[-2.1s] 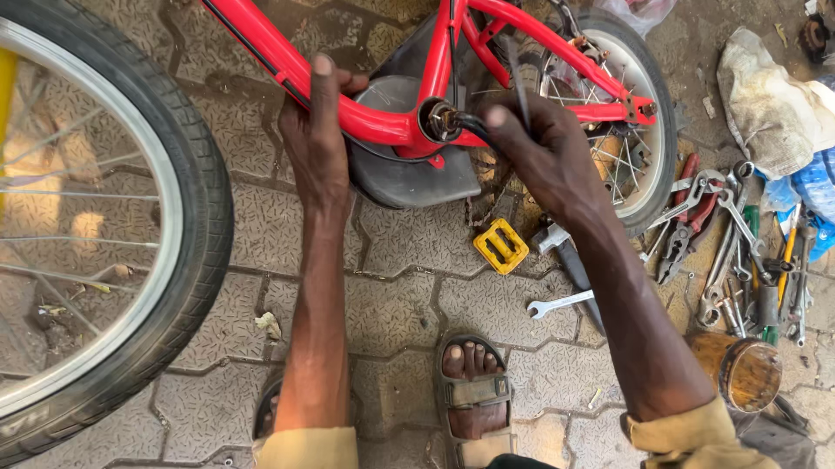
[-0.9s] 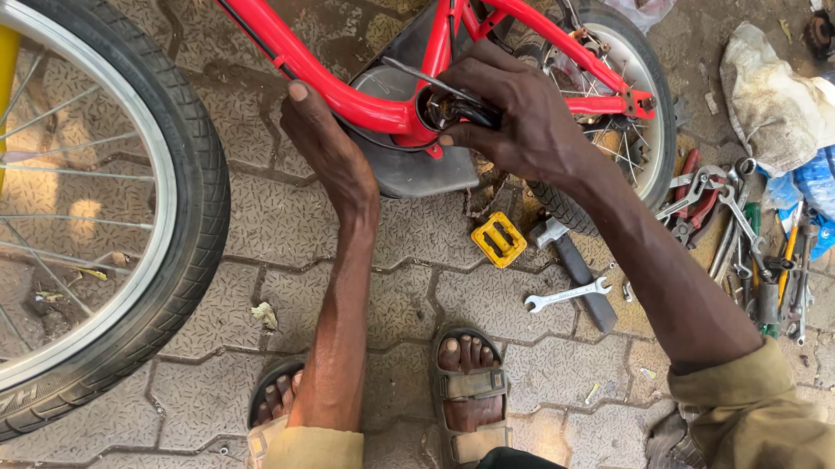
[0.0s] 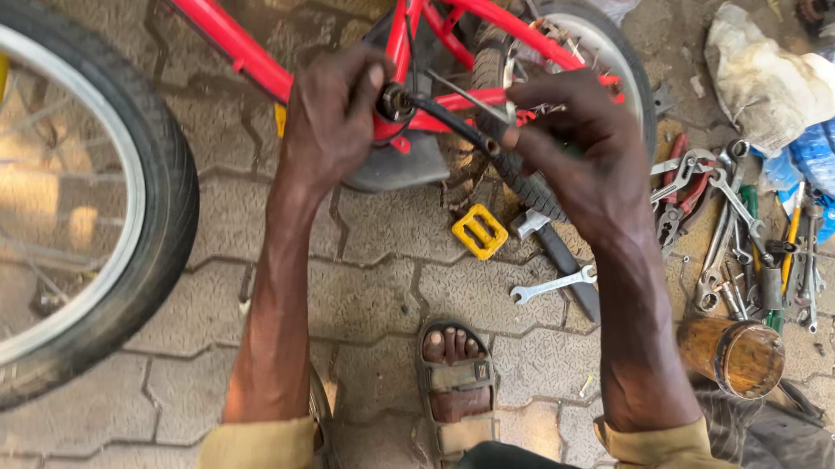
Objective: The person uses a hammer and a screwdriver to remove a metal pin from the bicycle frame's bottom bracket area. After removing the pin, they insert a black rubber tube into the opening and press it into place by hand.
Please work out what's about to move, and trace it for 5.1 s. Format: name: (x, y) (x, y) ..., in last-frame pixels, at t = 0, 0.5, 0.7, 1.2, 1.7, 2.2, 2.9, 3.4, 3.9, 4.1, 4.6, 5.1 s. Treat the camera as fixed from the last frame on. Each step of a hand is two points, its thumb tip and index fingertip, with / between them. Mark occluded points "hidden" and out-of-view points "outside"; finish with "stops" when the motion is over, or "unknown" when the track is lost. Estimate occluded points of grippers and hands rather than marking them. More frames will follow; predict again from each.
green-handled screwdriver: (502, 117) (393, 69) (361, 55) (339, 61) (364, 72) (391, 83) hidden hidden hidden (496, 17) (484, 34) (481, 38)
dark combination pliers: (671, 221) (671, 221) (671, 221) (672, 217) (677, 235) (625, 224) (546, 256) (522, 199) outside outside outside outside
left hand: (378, 65)/(385, 69) (393, 48)/(402, 47) (356, 33)/(361, 41) (323, 34)/(328, 56) unknown
right hand: (510, 138)/(515, 102) (481, 76)/(469, 62) (621, 81)/(625, 67) (682, 203)/(714, 207) (671, 222)/(667, 226) (652, 269)/(666, 240) (531, 254)/(540, 240) (507, 267)/(532, 190) outside outside (575, 5)/outside (577, 19)/outside

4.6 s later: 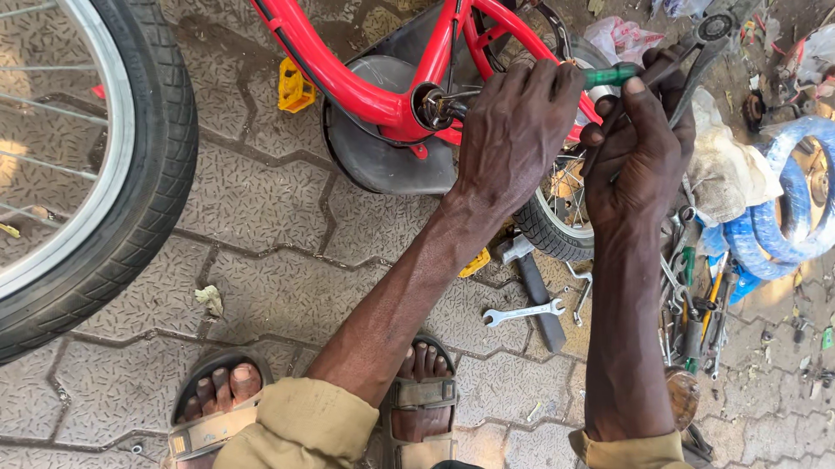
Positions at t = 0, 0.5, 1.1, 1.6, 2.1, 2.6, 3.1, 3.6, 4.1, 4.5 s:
green-handled screwdriver: (545, 83) (536, 84) (536, 82) (544, 76) (542, 75) (528, 74) (492, 61) (487, 42) (483, 24) (502, 2)
dark combination pliers: (678, 72) (674, 81) (737, 155) (697, 79) (670, 130) (701, 82) (636, 59) (679, 84) (674, 83) (682, 52)
left hand: (562, 95)/(560, 77) (560, 95)/(557, 70) (559, 94)/(559, 66) (565, 93)/(566, 57) (560, 93)/(562, 60) (556, 92)/(553, 61) (531, 62)/(526, 36) (555, 42)/(552, 25) outside/(505, 19) outside
right hand: (637, 86)/(652, 69) (633, 99)/(654, 70) (656, 141)/(687, 133) (663, 82)/(653, 74) (623, 117)/(633, 113) (631, 111)/(646, 92) (603, 95)/(609, 60) (669, 31)/(663, 28) (606, 62)/(605, 59) (600, 74)/(596, 63)

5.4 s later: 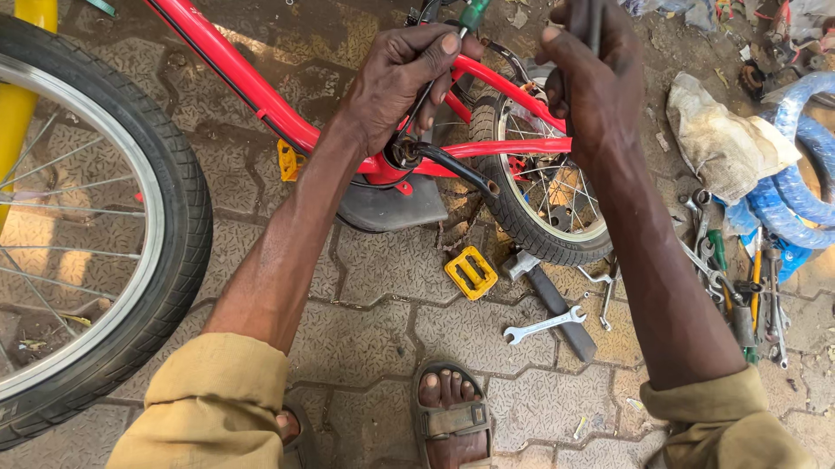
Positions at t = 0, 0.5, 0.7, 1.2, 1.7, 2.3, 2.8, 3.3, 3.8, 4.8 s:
green-handled screwdriver: (446, 59) (450, 58) (449, 60) (451, 66) (436, 51) (417, 52) (366, 153) (255, 197) stops
dark combination pliers: (590, 26) (590, 20) (552, 31) (535, 40) hidden hidden (513, 217) (449, 303) stops
black crank arm: (457, 165) (457, 165) (457, 165) (457, 165) (457, 165) (457, 165) (457, 165) (457, 165) (431, 150) (428, 148)
left hand: (455, 42)/(476, 58) (457, 50)/(476, 68) (458, 49)/(477, 68) (458, 53)/(472, 66) (445, 43)/(464, 57) (414, 33)/(431, 46) (372, 177)/(379, 191) (317, 153)/(309, 148) (297, 74)/(289, 91) (313, 73)/(298, 79)
right hand: (548, 45)/(559, 25) (557, 56)/(562, 32) (533, 79)/(534, 46) (554, 72)/(556, 42) (541, 37)/(529, 43) (504, 60)/(504, 48) (490, 270)/(499, 252) (464, 245)/(475, 223) (400, 173)/(411, 139) (400, 157)/(395, 117)

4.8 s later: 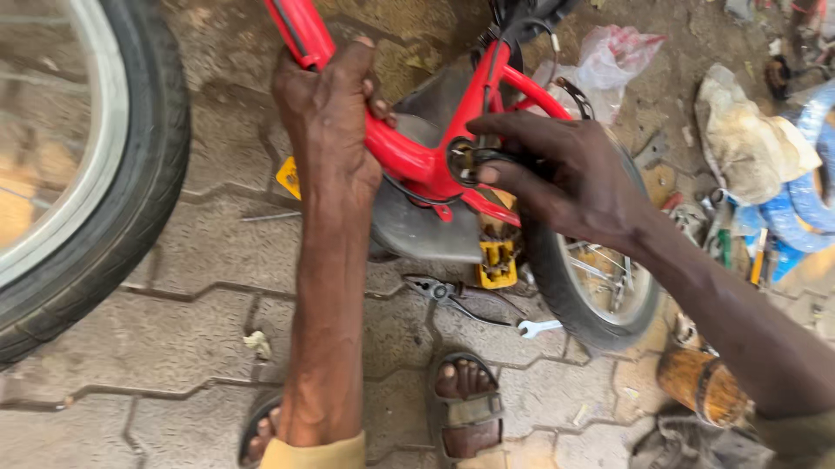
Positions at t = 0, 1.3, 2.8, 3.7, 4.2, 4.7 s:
left hand: (367, 44)/(341, 46) (372, 67)/(352, 69) (372, 76)/(351, 72) stops
right hand: (481, 174)/(474, 119) (495, 156)/(493, 134) (476, 194)/(465, 167) (476, 174)/(492, 154) (500, 179)/(487, 150) (491, 182)/(493, 153)

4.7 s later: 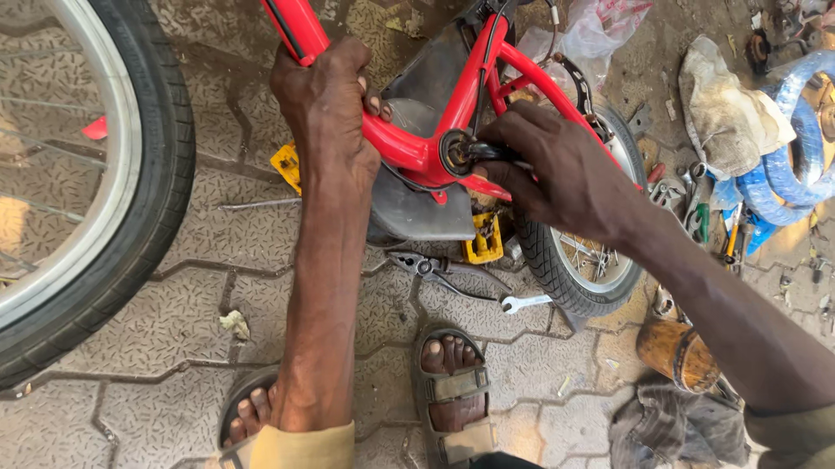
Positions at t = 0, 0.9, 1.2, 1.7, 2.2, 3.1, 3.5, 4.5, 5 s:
red child's bicycle with yellow fork: (415, 152) (413, 162) (428, 167) (420, 162) (417, 162) (415, 159) (413, 157) (408, 149) (418, 148)
black crank arm: (496, 152) (496, 158) (493, 137) (501, 147) (489, 156) (485, 151) (482, 149) (474, 137) (487, 132)
left hand: (357, 51)/(334, 43) (358, 55)/(336, 54) (372, 54)/(349, 46) (366, 63)/(343, 61) (366, 60)/(342, 59) (364, 61)/(345, 59) (364, 60)/(342, 56) (368, 41)/(354, 47) (350, 17)/(347, 39)
right hand: (483, 171)/(485, 141) (488, 173)/(496, 159) (456, 120)/(502, 127) (471, 181)/(476, 140) (486, 198)/(453, 151) (468, 195)/(461, 153) (466, 190)/(458, 147) (466, 178)/(460, 130) (478, 163)/(473, 124)

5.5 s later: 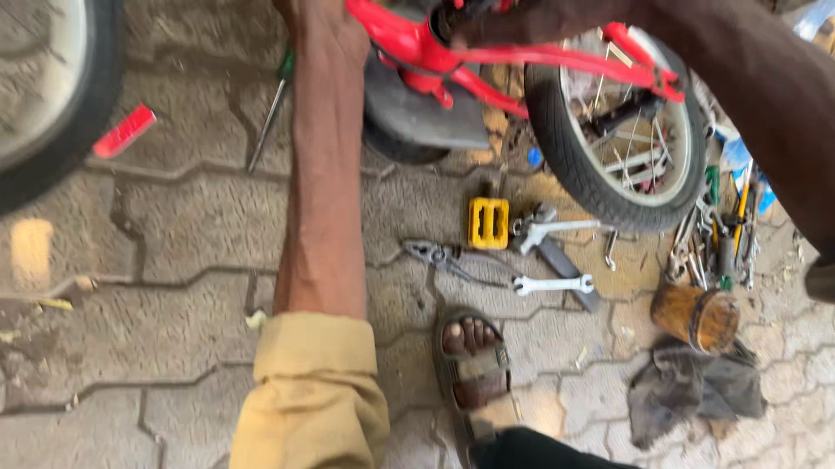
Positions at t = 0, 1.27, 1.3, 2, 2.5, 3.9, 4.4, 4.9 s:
red child's bicycle with yellow fork: (411, 43) (442, 34) (443, 29) (434, 44) (436, 42) (447, 41) (442, 47) (450, 47)
black crank arm: (470, 10) (522, 5) (523, 0) (510, 13) (512, 17) (514, 8) (501, 14) (509, 11)
left hand: outside (494, 68)/(473, 18) (493, 67)/(471, 16) (492, 57)/(478, 22) (494, 64)/(456, 18) (506, 77)/outside (511, 58)/outside (525, 75)/outside
right hand: (465, 54)/(454, 25) (558, 23)/outside (547, 31)/outside (518, 28)/(528, 29) (528, 37)/(521, 27) (533, 36)/(520, 17) (530, 37)/(529, 23) (527, 37)/(535, 25)

